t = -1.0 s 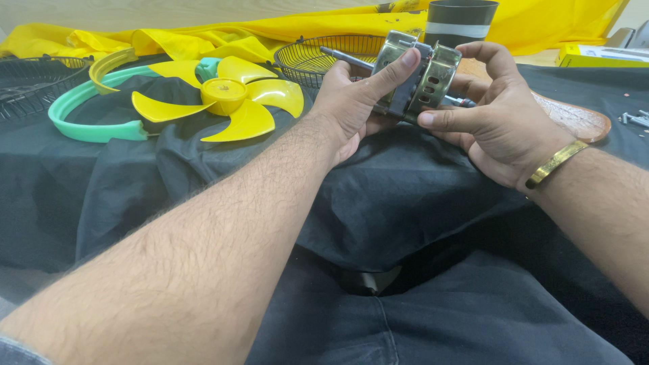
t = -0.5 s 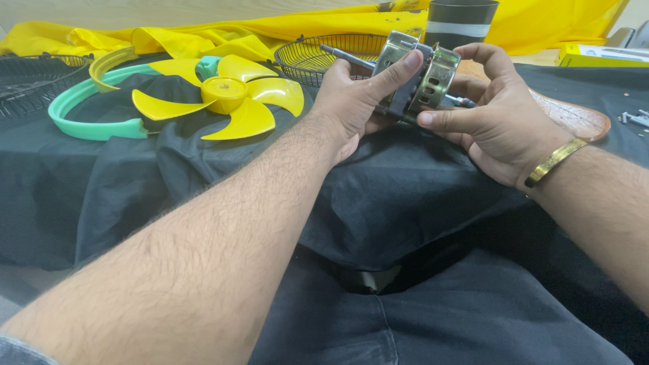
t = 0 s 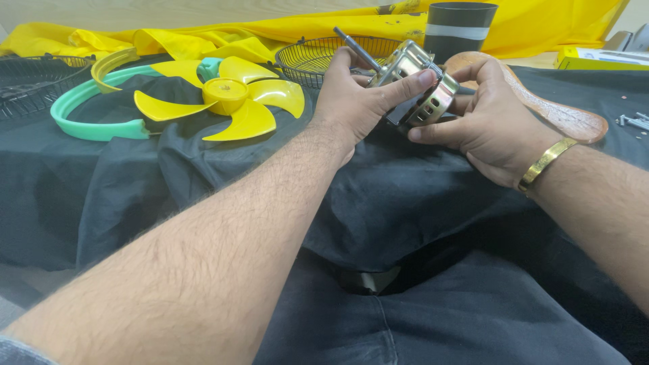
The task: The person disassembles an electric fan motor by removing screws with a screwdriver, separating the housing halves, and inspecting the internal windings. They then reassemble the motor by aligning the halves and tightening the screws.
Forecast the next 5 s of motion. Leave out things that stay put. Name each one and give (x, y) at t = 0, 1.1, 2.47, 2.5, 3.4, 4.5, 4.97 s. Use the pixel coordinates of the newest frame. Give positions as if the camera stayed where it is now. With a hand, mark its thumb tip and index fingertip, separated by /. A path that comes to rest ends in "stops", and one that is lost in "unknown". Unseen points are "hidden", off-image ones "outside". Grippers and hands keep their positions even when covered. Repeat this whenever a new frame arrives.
fan motor with shaft, windings and wires: (405, 78) (421, 92) (419, 93) (419, 94) (426, 94) (526, 62) (514, 77)
metal motor rear housing cover: (432, 103) (409, 130) (412, 133) (412, 133) (415, 135) (366, 90) (199, 37)
left hand: (428, 85)/(371, 57) (405, 86)/(390, 59) (382, 111)/(380, 77) (383, 110)/(380, 78) (408, 142)/(394, 73) (336, 74)/(313, 66) (156, 37)/(158, 26)
right hand: (422, 129)/(448, 72) (392, 148)/(438, 79) (457, 100)/(447, 74) (457, 100)/(448, 75) (415, 108)/(443, 68) (596, 31)/(524, 35) (573, 41)/(505, 39)

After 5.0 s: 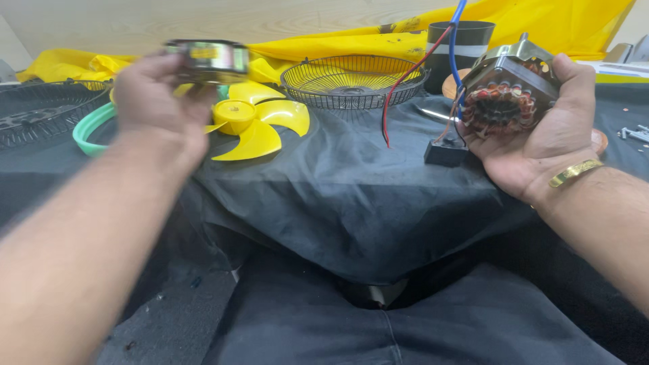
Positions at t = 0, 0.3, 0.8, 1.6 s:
fan motor with shaft, windings and wires: (509, 91) (503, 95) (492, 97) (452, 112)
metal motor rear housing cover: (207, 62) (8, 126) (65, 138) hidden
left hand: (168, 64)/(170, 54) (33, 155)/(19, 154) (77, 156)/(42, 152) (257, 126)/(239, 98)
right hand: (565, 56)/(499, 55) (562, 55)/(499, 53) (535, 58)/(478, 63) (449, 95)/(448, 88)

